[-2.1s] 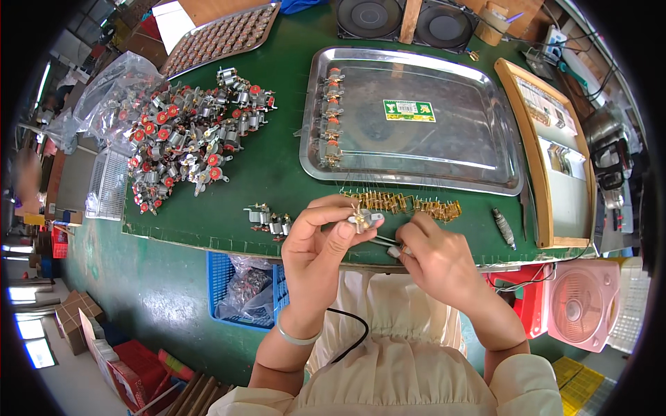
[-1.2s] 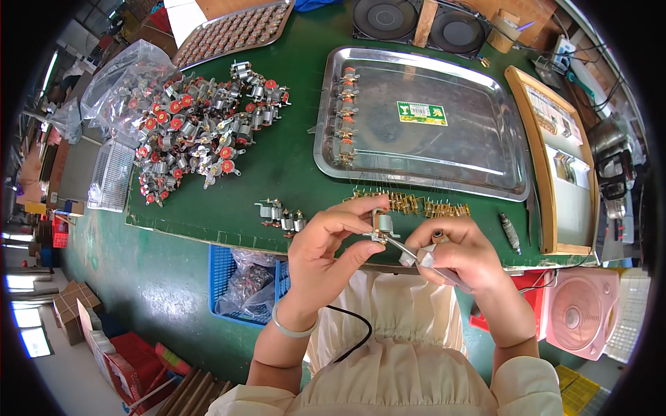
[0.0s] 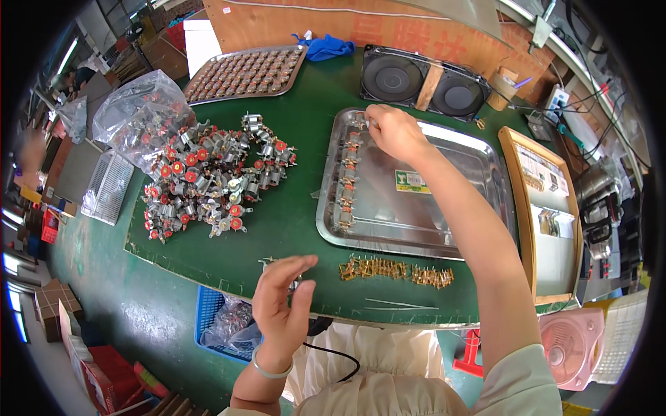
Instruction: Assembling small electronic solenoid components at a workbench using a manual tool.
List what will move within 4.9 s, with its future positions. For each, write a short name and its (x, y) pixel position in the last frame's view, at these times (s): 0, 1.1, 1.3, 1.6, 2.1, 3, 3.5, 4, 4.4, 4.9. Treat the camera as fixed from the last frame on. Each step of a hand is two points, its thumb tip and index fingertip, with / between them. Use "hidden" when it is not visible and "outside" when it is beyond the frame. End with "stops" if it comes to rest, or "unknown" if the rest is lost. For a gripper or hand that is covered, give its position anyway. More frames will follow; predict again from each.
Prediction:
silver solenoid with red cap: hidden (300, 281) (305, 282) (308, 278) (309, 281) (318, 326) (359, 311) (284, 292) (264, 296) (268, 292)
orange-handled screwdriver: hidden hidden hidden hidden (358, 242) (357, 332) (393, 314) (388, 257) (358, 241) (360, 228)
left hand: (310, 284)/(298, 262) (303, 284)/(306, 262) (302, 281)/(304, 261) (306, 277)/(306, 257) (298, 280)/(299, 265) (324, 320)/(327, 286) (358, 309)/(358, 288) (293, 296)/(275, 275) (252, 296)/(253, 280) (255, 295)/(255, 280)
right hand: (374, 126)/(371, 120) (323, 289)/(330, 275) (323, 284)/(332, 270) (330, 282)/(336, 260) (345, 258)/(341, 241) (341, 325)/(330, 299) (382, 305)/(381, 295) (369, 271)/(368, 252) (346, 258)/(349, 248) (345, 241)/(352, 238)

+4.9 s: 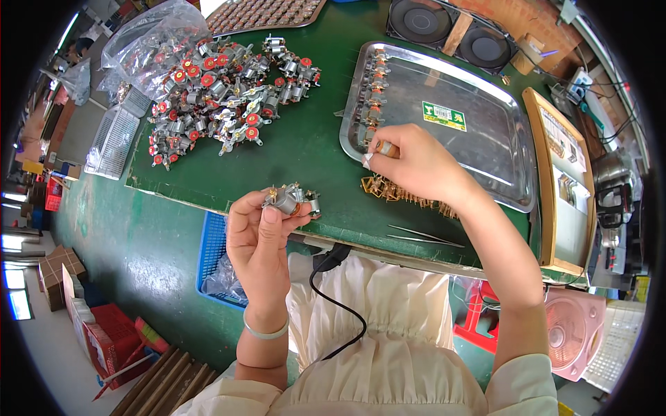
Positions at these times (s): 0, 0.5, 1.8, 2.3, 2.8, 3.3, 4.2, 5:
silver solenoid with red cap: (284, 201) (289, 202) (412, 215) (434, 233) (419, 226) (419, 215) (381, 187) hidden
orange-handled screwdriver: (386, 149) (415, 136) hidden (487, 225) (470, 220) (488, 230) (432, 239) (423, 241)
gray tape-wrapped tool: hidden hidden (487, 227) (513, 241) stops
small brass frame with pin: hidden (389, 176) hidden (444, 226) (427, 217) (419, 210) (386, 197) hidden
left hand: (267, 209)/(268, 193) (272, 211)/(276, 195) (404, 219)/(402, 203) (421, 234)/(421, 217) (411, 224)/(410, 208) (412, 224)/(406, 201) (368, 194)/(366, 162) unknown
right hand: (370, 161)/(377, 160) (390, 154)/(394, 157) (489, 233)/(498, 201) (463, 233)/(464, 189) (441, 225)/(440, 188) (459, 225)/(464, 189) (433, 255)/(434, 221) (446, 225)/(414, 233)

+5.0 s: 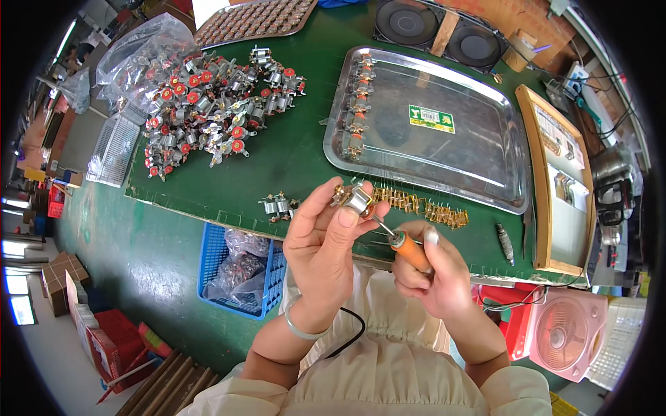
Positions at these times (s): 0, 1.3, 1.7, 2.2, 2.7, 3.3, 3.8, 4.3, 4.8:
silver solenoid with red cap: hidden (357, 212) (373, 231) (374, 233) (373, 234) (375, 236) (375, 233) stops
orange-handled screwdriver: (407, 248) (470, 235) (420, 208) (407, 198) (407, 192) (404, 194) (405, 193) (406, 191) (408, 201)
right hand: (430, 230)/(398, 239) (468, 241)/(474, 217) (419, 222)/(442, 159) (419, 209)/(415, 150) (424, 198)/(412, 136) (416, 192)/(407, 142) (415, 186)/(407, 135) (403, 198)/(408, 153) (387, 188)/(421, 195)

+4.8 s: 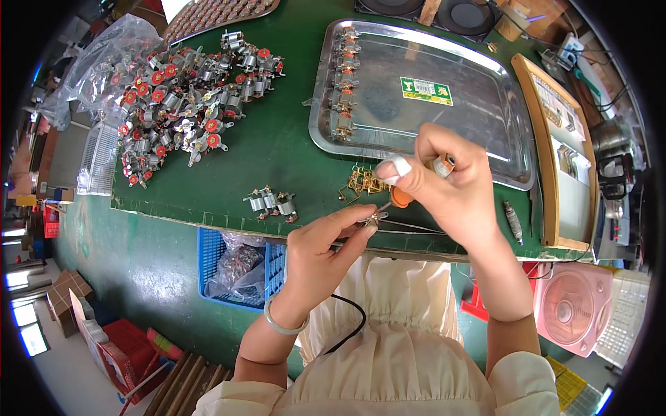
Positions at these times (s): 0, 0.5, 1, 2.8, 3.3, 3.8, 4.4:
silver solenoid with red cap: (373, 219) (370, 213) (386, 218) (389, 204) (371, 192) (381, 193) (379, 192)
metal tweezers: (414, 229) hidden hidden hidden (411, 222) (420, 225) (435, 252)
orange-handled screwdriver: (410, 187) (441, 223) (456, 209) (446, 230) (437, 238) (446, 258) (469, 232)
small brass frame with pin: hidden (362, 206) (387, 207) (380, 197) (368, 202) (380, 204) (379, 204)
left hand: (370, 231)/(368, 207) (346, 212)/(363, 188) (359, 207)/(384, 190) (368, 206)/(367, 187) (348, 202)/(351, 194) (378, 216)/(371, 195) (384, 215)/(373, 190)
right hand: (386, 174)/(424, 179) (405, 228)/(400, 206) (416, 202)/(406, 193) (405, 228)/(403, 204) (426, 238)/(428, 221) (425, 237)/(423, 216) (434, 246)/(416, 236)

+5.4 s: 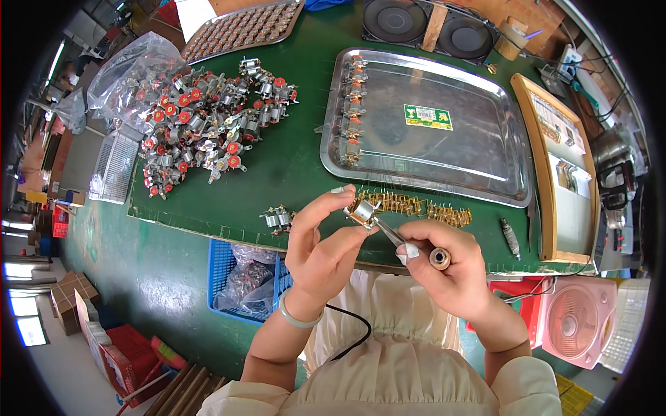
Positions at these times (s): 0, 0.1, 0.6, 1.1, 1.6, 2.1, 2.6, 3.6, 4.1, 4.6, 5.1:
silver solenoid with red cap: (362, 212) (362, 212) (366, 207) (412, 229) (413, 229) (422, 229) (448, 250) (381, 152) stops
metal tweezers: (402, 244) (402, 245) (414, 248) (424, 253) stops
orange-handled screwdriver: (438, 258) (442, 252) (432, 266) (513, 271) (466, 275) (493, 246) (498, 267) (405, 160) (412, 160) (401, 170) (408, 163)
gray tape-wrapped tool: (510, 237) (510, 237) (510, 237) (503, 253) (457, 247) (473, 262) hidden hidden (506, 240) stops
small brass frame with pin: (358, 218) (358, 218) (366, 216) (413, 234) (414, 233) (420, 234) (446, 257) hidden hidden hidden hidden
left hand: (372, 228)/(362, 227) (372, 228)/(362, 226) (375, 227)/(357, 217) (415, 245)/(407, 234) (418, 245)/(414, 235) (424, 247)/(425, 244) (441, 269)/(433, 237) (269, 213)/(251, 204) (267, 215)/(253, 202) (265, 213)/(257, 202) (305, 238)/(283, 191)
right hand: (406, 257)/(403, 240) (407, 256)/(401, 241) (434, 257)/(432, 236) (490, 263)/(502, 244) (454, 262)/(463, 242) (470, 260)/(464, 255) (479, 259)/(481, 234) (408, 163)/(403, 153) (410, 168)/(409, 158) (404, 171)/(408, 163) (414, 165)/(401, 153)

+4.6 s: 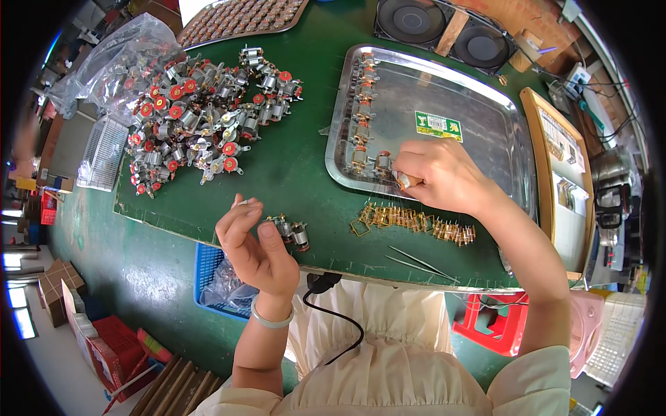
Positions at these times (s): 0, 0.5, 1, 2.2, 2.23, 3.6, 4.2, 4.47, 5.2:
silver solenoid with red cap: (299, 236) (299, 236) (327, 239) (394, 254) (398, 254) (437, 259) (426, 253) stops
orange-handled screwdriver: (408, 181) (416, 174) (344, 262) (416, 283) (415, 282) (476, 244) (472, 244) (467, 246) (465, 241)
small brass frame with pin: hidden hidden hidden hidden hidden (442, 251) (428, 249) (428, 243) (424, 240)
left hand: (265, 223)/(256, 211) (305, 249)/(283, 199) (311, 245)/(307, 211) (380, 261)/(389, 233) (382, 257)/(392, 231) (426, 261)/(426, 243) (417, 250)/(416, 237) (419, 248)/(417, 237) unknown
right hand: (411, 182)/(417, 174) (422, 177)/(411, 164) (348, 252)/(339, 214) (412, 261)/(416, 253) (414, 259)/(420, 253) (458, 262)/(450, 211) (443, 256)/(445, 213) (438, 261)/(450, 209) (438, 258)/(444, 193)

